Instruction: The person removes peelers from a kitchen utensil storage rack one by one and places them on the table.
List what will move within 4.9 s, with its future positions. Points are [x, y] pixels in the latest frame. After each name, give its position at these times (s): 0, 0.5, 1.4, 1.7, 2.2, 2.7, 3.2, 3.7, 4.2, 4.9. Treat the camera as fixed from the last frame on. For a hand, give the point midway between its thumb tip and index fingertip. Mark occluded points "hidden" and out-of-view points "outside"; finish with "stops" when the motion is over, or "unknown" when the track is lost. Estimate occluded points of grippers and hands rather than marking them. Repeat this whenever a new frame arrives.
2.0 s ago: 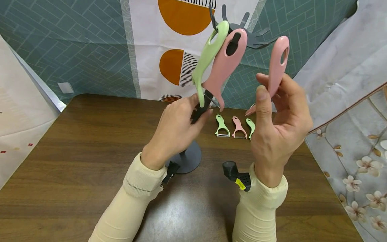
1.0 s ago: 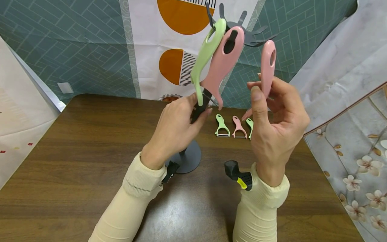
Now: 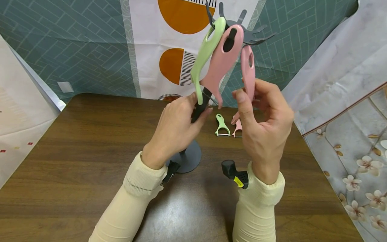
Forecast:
pink peeler: [249, 81] [241, 85] [244, 87] [247, 88] [250, 91] [250, 94] [249, 101] [246, 105] [243, 112] [237, 117]
right hand: [241, 86] [233, 88] [239, 88] [243, 84] [245, 82] [247, 83] [243, 88] [238, 94] [233, 102] [227, 107]

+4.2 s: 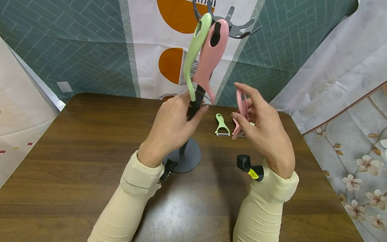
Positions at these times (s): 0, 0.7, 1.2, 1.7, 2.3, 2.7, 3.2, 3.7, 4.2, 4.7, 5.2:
pink peeler: [242, 112] [237, 117] [235, 121] [235, 128] [235, 134] [235, 137] [228, 141] [225, 143] [223, 148] [222, 150] [222, 153]
right hand: [232, 101] [227, 107] [224, 112] [226, 120] [227, 129] [227, 131] [221, 134] [220, 139] [220, 148] stops

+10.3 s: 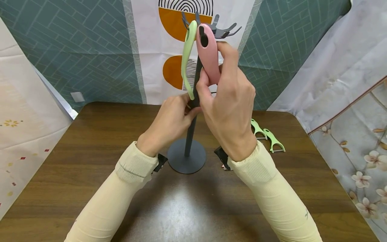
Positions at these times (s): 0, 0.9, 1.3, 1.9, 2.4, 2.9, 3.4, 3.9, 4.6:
pink peeler: [209, 63] [209, 57] [211, 56] [219, 62] [222, 66] [233, 75] [238, 85] [239, 94] [240, 106]
right hand: [210, 59] [208, 54] [209, 54] [216, 59] [220, 65] [231, 74] [235, 82] [236, 90] [237, 102]

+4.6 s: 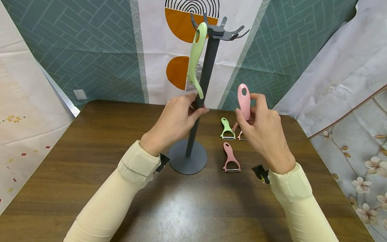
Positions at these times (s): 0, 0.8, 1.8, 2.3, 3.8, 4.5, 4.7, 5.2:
pink peeler: [244, 108] [246, 121] [248, 132] [249, 138] [248, 148] [248, 153] stops
right hand: [242, 104] [244, 118] [248, 130] [249, 136] [246, 147] [246, 154] stops

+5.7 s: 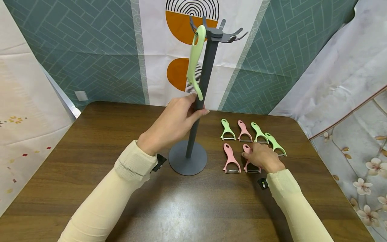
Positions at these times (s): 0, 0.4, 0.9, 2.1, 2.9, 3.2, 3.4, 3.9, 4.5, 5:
light green peeler: [194, 59] [194, 59] [194, 59] [200, 62] [207, 63] [210, 62] [213, 63] [216, 63] stops
right hand: [246, 156] [249, 150] [250, 134] [241, 110] [234, 94] [232, 90] [231, 87] [227, 74] [210, 70] [211, 69]

